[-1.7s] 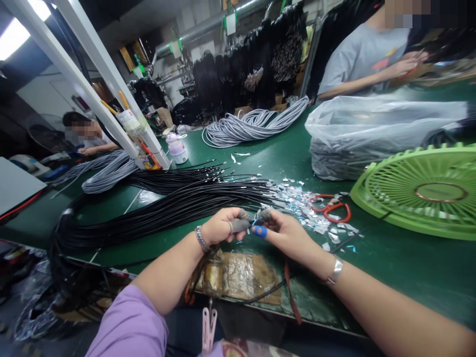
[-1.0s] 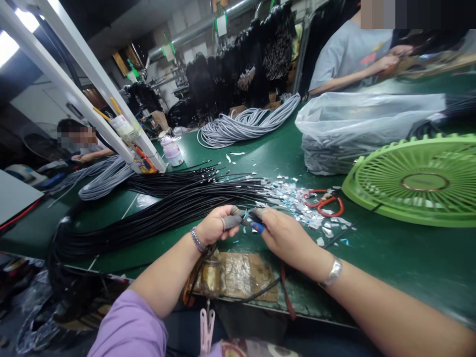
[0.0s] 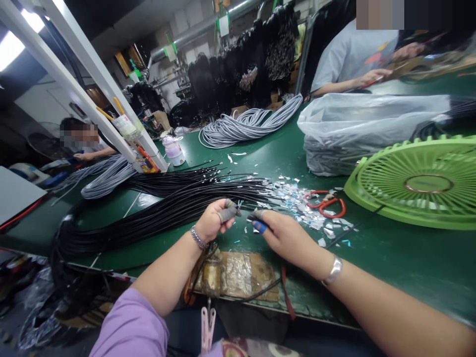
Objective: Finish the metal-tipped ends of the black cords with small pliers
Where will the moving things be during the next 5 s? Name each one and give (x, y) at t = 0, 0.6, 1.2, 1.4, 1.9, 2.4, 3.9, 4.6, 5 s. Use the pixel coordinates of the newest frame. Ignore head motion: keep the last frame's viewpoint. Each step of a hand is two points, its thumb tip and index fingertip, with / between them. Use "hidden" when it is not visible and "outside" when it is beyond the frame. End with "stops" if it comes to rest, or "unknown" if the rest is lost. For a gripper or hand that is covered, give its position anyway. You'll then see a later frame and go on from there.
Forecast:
black cord with metal-tipped end: (238, 208) (247, 218) (246, 216) (246, 217) (247, 219) (245, 215) (246, 217) (240, 211) (243, 213)
small pliers with red strap: hidden hidden hidden hidden hidden hidden hidden (282, 211) (268, 220)
left hand: (241, 207)/(235, 214) (248, 223)/(246, 226) (243, 224)/(243, 229) (244, 225)/(243, 228) (242, 226)/(245, 226) (247, 219)/(242, 226) (237, 225)/(242, 224) (244, 216)/(238, 219) (248, 215)/(239, 217)
right hand: (256, 222)/(250, 224) (246, 221)/(253, 221) (246, 224)/(244, 217) (244, 224)/(244, 217) (244, 224)/(250, 224) (251, 220)/(252, 223) (249, 219)/(255, 228) (263, 215)/(274, 222) (251, 213)/(254, 216)

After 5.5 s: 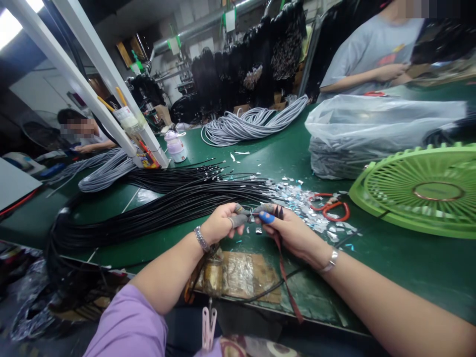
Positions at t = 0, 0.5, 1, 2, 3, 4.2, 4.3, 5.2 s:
black cord with metal-tipped end: (249, 213) (249, 214) (249, 214) (249, 217) (249, 215) (254, 224) (255, 229) (248, 217)
left hand: (256, 217)/(245, 219) (256, 218)/(245, 221) (247, 222)/(244, 224) (241, 225)/(244, 227) (244, 222)/(243, 226) (262, 230)/(249, 234) (263, 232)/(248, 236) (239, 225)/(246, 221)
right hand: (256, 214)/(258, 218) (256, 212)/(256, 220) (251, 215)/(255, 220) (256, 210)/(256, 222) (252, 215)/(252, 220) (254, 213)/(253, 216) (254, 213)/(253, 216) (249, 221)/(258, 223)

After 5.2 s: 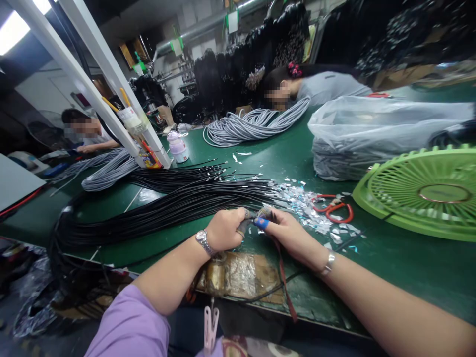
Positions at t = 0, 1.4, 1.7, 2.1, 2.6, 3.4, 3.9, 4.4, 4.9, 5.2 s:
black cord with metal-tipped end: (251, 217) (252, 262) outside outside outside outside outside outside outside outside
small pliers with red strap: (271, 226) hidden hidden hidden outside (224, 352) (235, 344) (249, 341) hidden hidden
left hand: (241, 225)/(248, 222) (261, 271)/(239, 273) outside outside outside outside/(204, 351) outside outside/(201, 356) outside outside
right hand: (251, 222)/(261, 223) (259, 267)/(271, 274) outside outside (213, 338)/outside (207, 318)/(213, 329) (220, 297)/(220, 321) (231, 302)/(229, 318) (251, 350)/(250, 347) (281, 292)/(295, 302)

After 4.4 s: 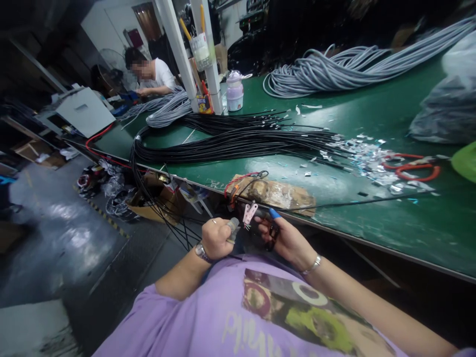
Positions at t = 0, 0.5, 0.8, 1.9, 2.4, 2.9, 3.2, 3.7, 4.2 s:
black cord with metal-tipped end: (232, 233) (219, 247) (203, 247) (200, 240) (199, 236) (203, 231) (196, 234) (192, 252) (197, 245)
left hand: (233, 229)/(237, 226) (217, 247)/(221, 245) (201, 247)/(205, 245) (204, 229)/(203, 236) (206, 230)/(201, 235) (210, 223)/(205, 229) (202, 227)/(200, 231) (195, 253)/(196, 255) (197, 248)/(198, 250)
right hand: (265, 208)/(259, 218) (279, 225)/(275, 228) (313, 208)/(324, 215) (313, 213)/(326, 220) (316, 213)/(327, 218) (316, 214)/(323, 217) (316, 214)/(325, 218) (317, 216)/(328, 219) (314, 213)/(329, 220)

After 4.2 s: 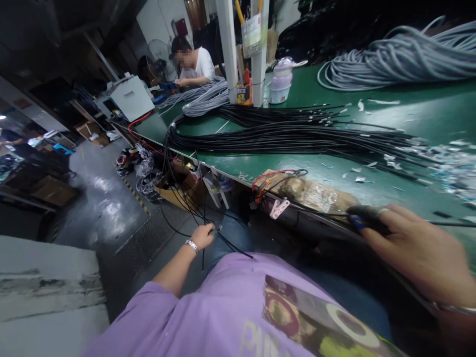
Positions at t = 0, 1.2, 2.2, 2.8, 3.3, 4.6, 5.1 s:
black cord with metal-tipped end: (213, 231) (214, 232) (210, 225) (212, 226) (217, 225) (214, 224) (218, 221)
left hand: (213, 233)/(214, 235) (212, 233)/(214, 234) (208, 229)/(209, 230) (209, 229)/(211, 229) (214, 226)/(217, 228) (212, 225)/(213, 227) (216, 224)/(219, 225)
right hand: (359, 221)/(379, 231) (359, 221)/(380, 233) (362, 222)/(363, 225) (359, 220)/(358, 222) (357, 216)/(361, 224) (357, 217)/(357, 222) (363, 220)/(372, 229)

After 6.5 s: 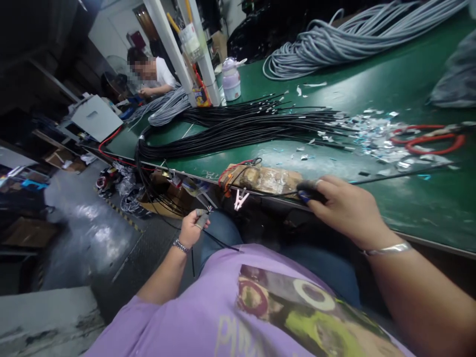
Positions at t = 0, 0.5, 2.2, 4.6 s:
small bunch of black cords: hidden hidden (202, 153) (206, 229)
left hand: (209, 215)/(207, 218) (215, 215)/(211, 217) (212, 156)/(209, 152) (217, 224)/(222, 236)
right hand: (308, 197)/(312, 201) (309, 196)/(307, 199) (314, 196)/(300, 194) unknown

